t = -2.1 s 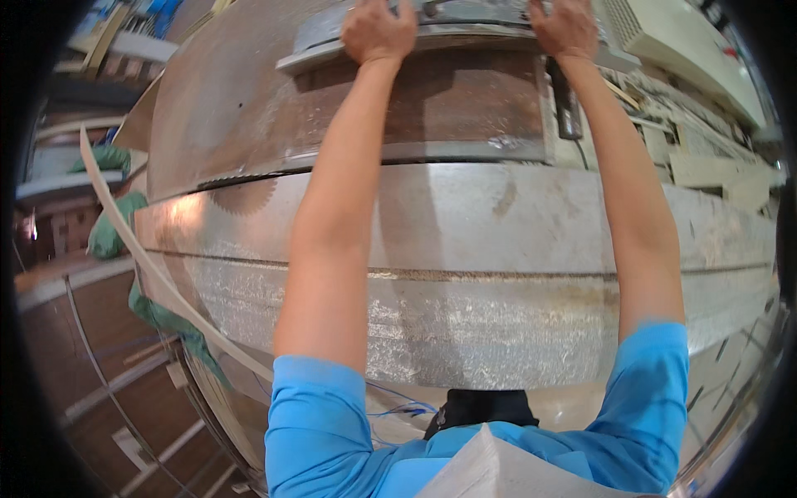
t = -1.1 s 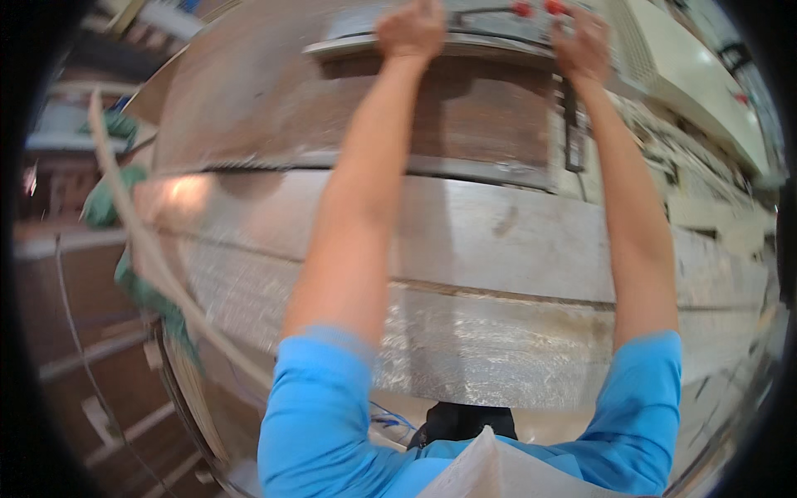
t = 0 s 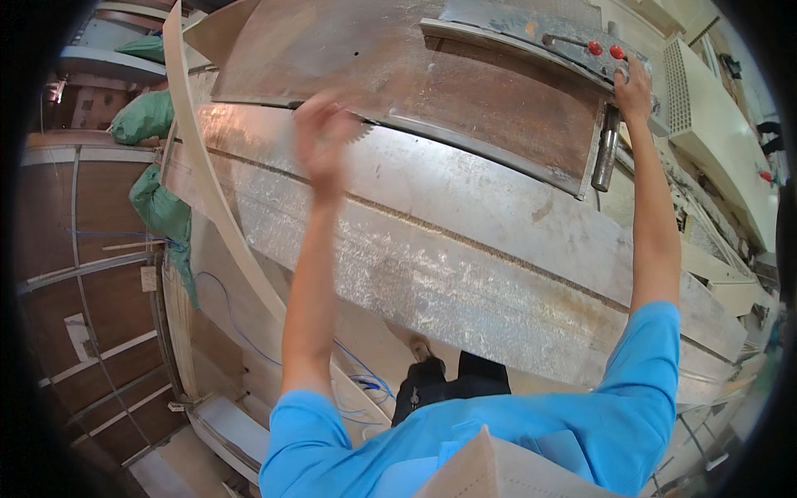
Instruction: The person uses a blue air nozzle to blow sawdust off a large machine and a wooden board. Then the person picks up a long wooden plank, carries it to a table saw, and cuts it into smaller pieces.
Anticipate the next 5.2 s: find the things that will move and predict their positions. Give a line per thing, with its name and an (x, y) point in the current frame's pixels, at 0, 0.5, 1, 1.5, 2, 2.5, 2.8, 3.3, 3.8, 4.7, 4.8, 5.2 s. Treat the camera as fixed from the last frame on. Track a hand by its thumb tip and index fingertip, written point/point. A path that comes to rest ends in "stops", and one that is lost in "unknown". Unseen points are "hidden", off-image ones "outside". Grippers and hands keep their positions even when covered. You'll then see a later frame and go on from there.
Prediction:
long pale wooden plank: (224, 224) (224, 224) (244, 265) (301, 388) (430, 382) (442, 385) (422, 378) (442, 450) (416, 452) (389, 412) (384, 405) (377, 406)
metal saw fence with red knobs: (548, 44) (569, 75) stops
left hand: (343, 119)/(334, 101) (246, 281)/(245, 285) (258, 284)/(271, 280) (290, 377)/(304, 360) (344, 473)/(349, 434) (381, 451)/(371, 433) (390, 491)/(372, 465) (365, 454)/(351, 454) (360, 446)/(350, 450) (369, 437)/(367, 431) (361, 438)/(362, 437) (353, 431)/(361, 431)
right hand: (618, 67)/(629, 50) (584, 267)/(593, 249) (470, 332)/(477, 317) (325, 297)/(330, 255) (610, 366)/(604, 267) (732, 330)/(735, 248) (726, 254)/(708, 202) (615, 277)/(606, 254) (539, 291)/(532, 266) (438, 354)/(437, 350) (421, 369)/(422, 366) (408, 363)/(407, 363)

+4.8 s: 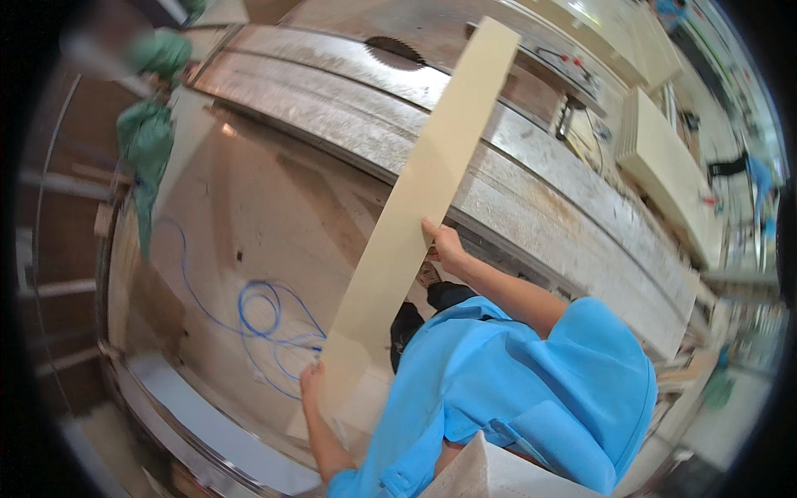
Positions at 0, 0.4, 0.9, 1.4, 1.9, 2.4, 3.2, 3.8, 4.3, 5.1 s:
long pale wooden plank: (405, 224) (394, 230) (388, 224) (379, 211) (371, 206) (372, 203) (400, 194) (392, 224) (381, 252) (428, 242)
left hand: (323, 362)/(321, 365) (321, 339)/(327, 346) (325, 322)/(323, 335) (317, 302)/(317, 319) (303, 292)/(307, 307) (305, 293)/(310, 299) (324, 301)/(331, 307) (341, 281)/(350, 285) (346, 283)/(350, 290) (357, 312)/(355, 325)
right hand: (428, 219)/(423, 230) (408, 231)/(402, 239) (406, 212)/(401, 228) (400, 192)/(396, 208) (390, 187)/(387, 203) (390, 190)/(387, 204) (403, 213)/(404, 225) (412, 245)/(397, 257) (477, 270)/(485, 253) (473, 253)/(471, 236)

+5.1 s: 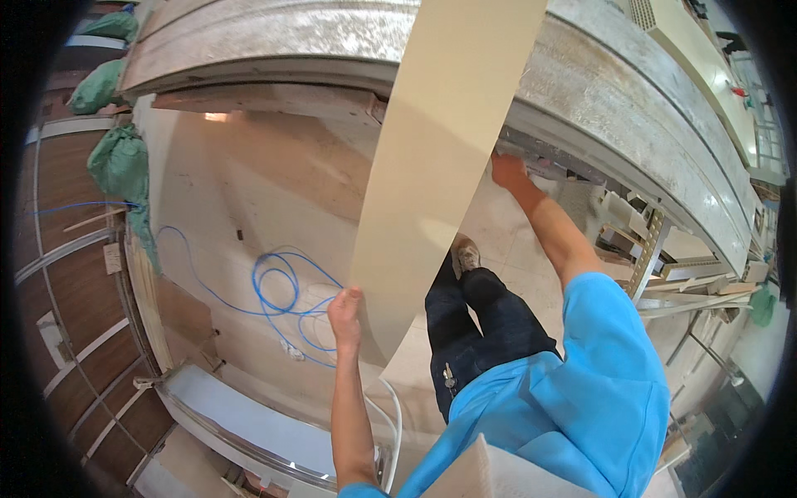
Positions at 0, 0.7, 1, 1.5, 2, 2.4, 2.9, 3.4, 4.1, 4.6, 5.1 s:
long pale wooden plank: (430, 168) (382, 147) (372, 138) (366, 111) (369, 50) (413, 102) (385, 12) (544, 117) (632, 105) (533, 58) (459, 79)
long metal sliding saw table: (529, 56) (529, 56) (529, 56) (529, 56) (529, 56) (529, 56) (529, 56) (529, 56) (529, 56) (559, 86) (544, 63)
left hand: (354, 287)/(358, 301) (329, 260)/(339, 274) (322, 243)/(331, 259) (306, 231)/(321, 249) (288, 245)/(302, 253) (334, 258)/(342, 263) (333, 308)/(339, 285) (485, 298)/(477, 306) (567, 293)/(546, 292) (467, 300)/(465, 297) (377, 289)/(385, 294)
right hand: (496, 169)/(490, 148) (416, 113)/(409, 75) (400, 101)/(382, 73) (376, 80)/(355, 55) (365, 108)/(354, 75) (542, 192)/(549, 154) (633, 157)/(643, 132) (658, 177)/(673, 131) (672, 130)/(675, 118) (690, 141)/(694, 126) (663, 117)/(672, 93)

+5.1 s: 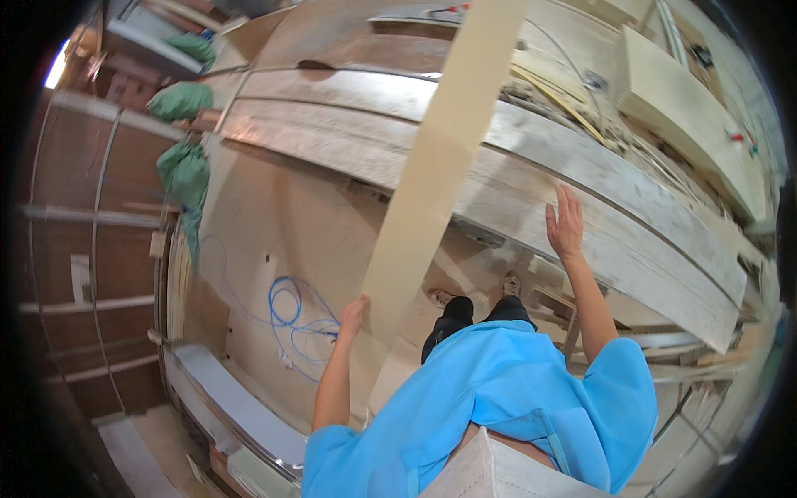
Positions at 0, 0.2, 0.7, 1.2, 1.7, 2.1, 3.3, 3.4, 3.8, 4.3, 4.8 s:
long pale wooden plank: (430, 187) (410, 203) (377, 188) (366, 176) (345, 173) (330, 165) (290, 153) (290, 147) (281, 146) stops
long metal sliding saw table: (504, 168) (492, 160) (493, 155) (480, 161) (476, 155) (465, 152) (417, 130) (416, 123) (407, 121) (384, 125) (384, 125)
left hand: (362, 296)/(369, 304) (354, 294)/(360, 303) (325, 294)/(331, 301) (304, 284)/(314, 293) (286, 269)/(296, 282) (275, 252)/(284, 264) (249, 217)/(256, 230) (248, 211)/(255, 224) (240, 206)/(249, 219) stops
right hand: (550, 208)/(558, 189) (489, 200)/(493, 179) (512, 216)/(517, 196) (444, 186)/(453, 167) (465, 191)/(472, 171) (462, 185)/(468, 166) (394, 156)/(406, 141) (396, 157)/(408, 142) (395, 158)/(410, 144) (272, 124)/(278, 107) (277, 121)/(287, 107)

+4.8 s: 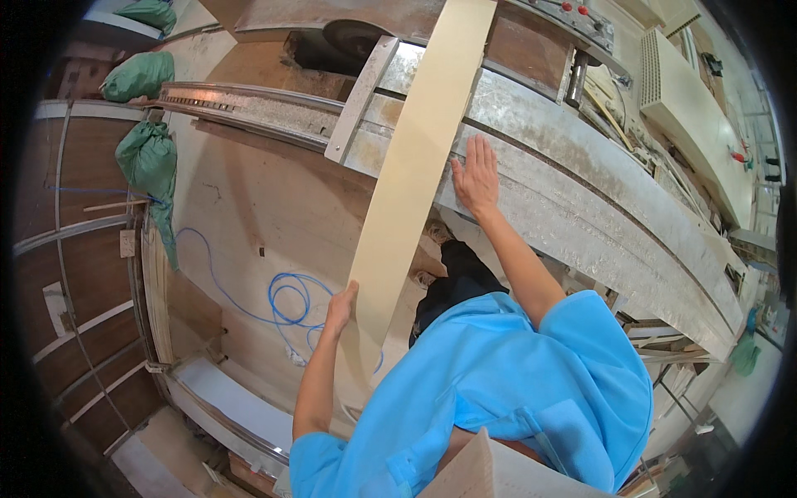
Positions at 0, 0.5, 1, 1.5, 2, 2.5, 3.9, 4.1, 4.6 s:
long pale wooden plank: (406, 184) (402, 183) (384, 161) (402, 159) (454, 173) (498, 184) (402, 230) (388, 218) (375, 191)
long metal sliding saw table: (604, 199) (604, 199) (604, 199) (604, 199) (605, 224) (612, 227) (595, 271) (593, 254) (582, 216)
left hand: (353, 282)/(359, 291) (351, 281)/(357, 292) (338, 286)/(345, 289) (351, 298)/(359, 302) (401, 325)/(400, 328) (450, 327)/(446, 329) (355, 312)/(356, 320) (340, 300)/(346, 310) (328, 287)/(334, 298)
right hand: (455, 160)/(474, 138) (458, 165)/(476, 143) (449, 220)/(463, 186) (497, 233)/(515, 199) (589, 137)/(593, 142) (595, 139)/(596, 146) (434, 199)/(446, 169) (427, 177)/(442, 145) (404, 147)/(426, 111)

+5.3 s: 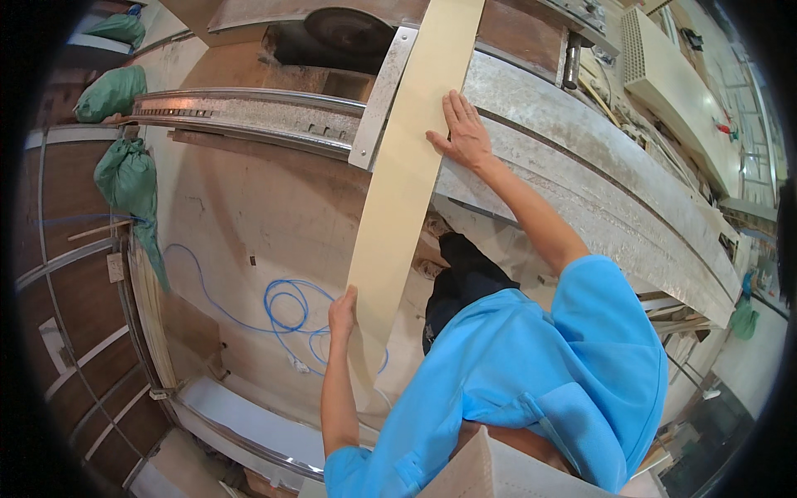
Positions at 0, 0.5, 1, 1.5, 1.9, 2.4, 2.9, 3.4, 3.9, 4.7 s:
long pale wooden plank: (401, 184) (396, 208) (405, 248) (449, 244) (432, 241) (419, 200) (404, 187) (398, 186) (399, 184) (400, 176)
long metal sliding saw table: (616, 187) (544, 186) (473, 237) (473, 237) (473, 237) (473, 237) (595, 198) (601, 189) (607, 179) (595, 163)
left hand: (351, 284)/(356, 304) (358, 287)/(363, 295) (379, 276)/(379, 297) (414, 273)/(413, 294) (393, 269)/(390, 292) (357, 288)/(356, 301) (351, 282)/(356, 298) (341, 277)/(343, 298) stops
right hand: (431, 134)/(450, 96) (441, 131)/(453, 98) (447, 120)/(460, 84) (485, 83)/(501, 66) (493, 68)/(515, 41) (436, 163)/(455, 124) (419, 147)/(432, 109) unknown

